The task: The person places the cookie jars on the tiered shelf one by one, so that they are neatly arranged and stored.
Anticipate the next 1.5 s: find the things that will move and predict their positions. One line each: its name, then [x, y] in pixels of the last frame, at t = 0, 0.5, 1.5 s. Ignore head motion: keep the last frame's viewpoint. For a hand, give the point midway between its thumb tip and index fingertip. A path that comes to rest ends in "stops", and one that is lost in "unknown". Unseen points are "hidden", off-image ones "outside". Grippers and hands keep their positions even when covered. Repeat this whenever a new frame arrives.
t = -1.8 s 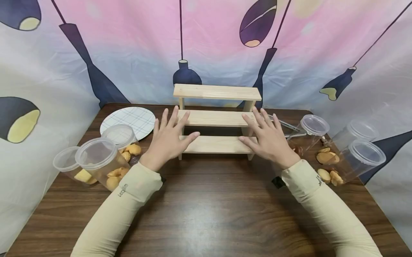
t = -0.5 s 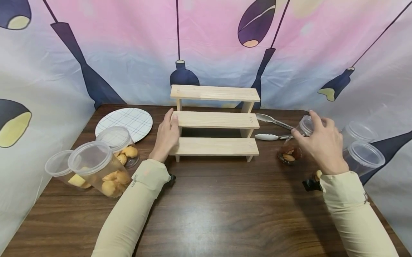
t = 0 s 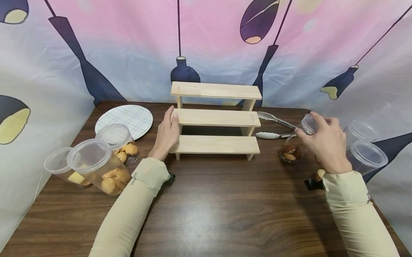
clear jar of dark brown cookies: [299, 141] [300, 128] [262, 65]
right hand: [300, 119] [302, 106] [260, 33]

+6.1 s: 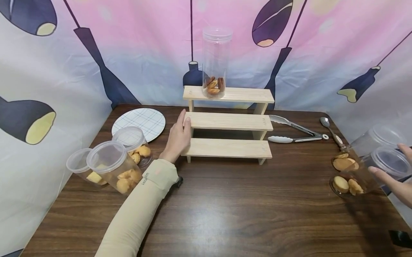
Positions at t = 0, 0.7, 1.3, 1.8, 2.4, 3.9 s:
clear jar of round pale biscuits: [368, 175] [368, 174] [367, 174] [366, 169] [343, 125] [256, 65]
right hand: [392, 154] [378, 156] [379, 149] [378, 140] [354, 96] [252, 32]

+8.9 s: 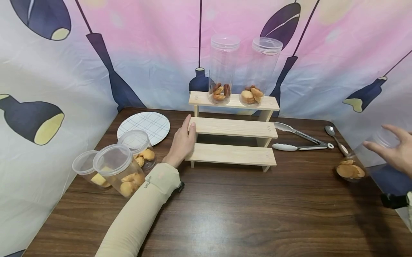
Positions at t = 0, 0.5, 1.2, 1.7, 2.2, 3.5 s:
clear jar of flat golden cookies: [367, 155] [355, 138] [301, 114] [261, 103] [228, 103] [218, 105]
right hand: [377, 133] [361, 110] [299, 89] [253, 80] [217, 79] [203, 77]

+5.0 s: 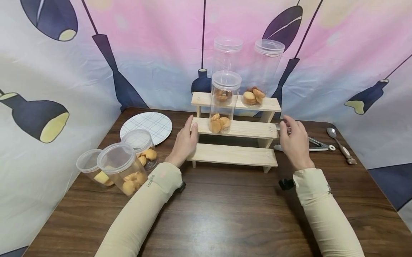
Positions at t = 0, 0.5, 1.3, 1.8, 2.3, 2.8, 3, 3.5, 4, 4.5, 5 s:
clear jar of chunky golden cookies: [125, 170] [125, 170] [125, 170] [125, 170] [125, 170] [125, 170] [125, 170] [129, 173] [130, 173] [130, 172] [142, 170]
left hand: [189, 118] [189, 118] [189, 117] [191, 113] [148, 126] [121, 157] [122, 158] [126, 159] [126, 160] [126, 162] [139, 159]
right hand: [279, 118] [272, 123] stops

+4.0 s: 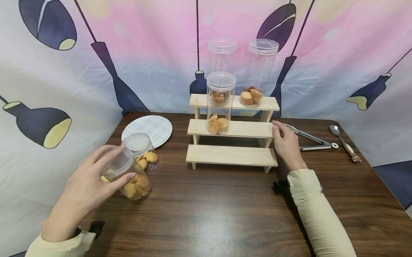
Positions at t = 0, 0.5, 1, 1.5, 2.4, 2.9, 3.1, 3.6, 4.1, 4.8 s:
clear jar of chunky golden cookies: [127, 175] [128, 175] [139, 172] [170, 168] [226, 145] [247, 130] [252, 125] [260, 113] [258, 109] [257, 109]
left hand: [124, 163] [124, 164] [137, 161] [171, 156] [234, 130] [260, 114] [266, 108] [274, 96] [272, 91] [268, 87]

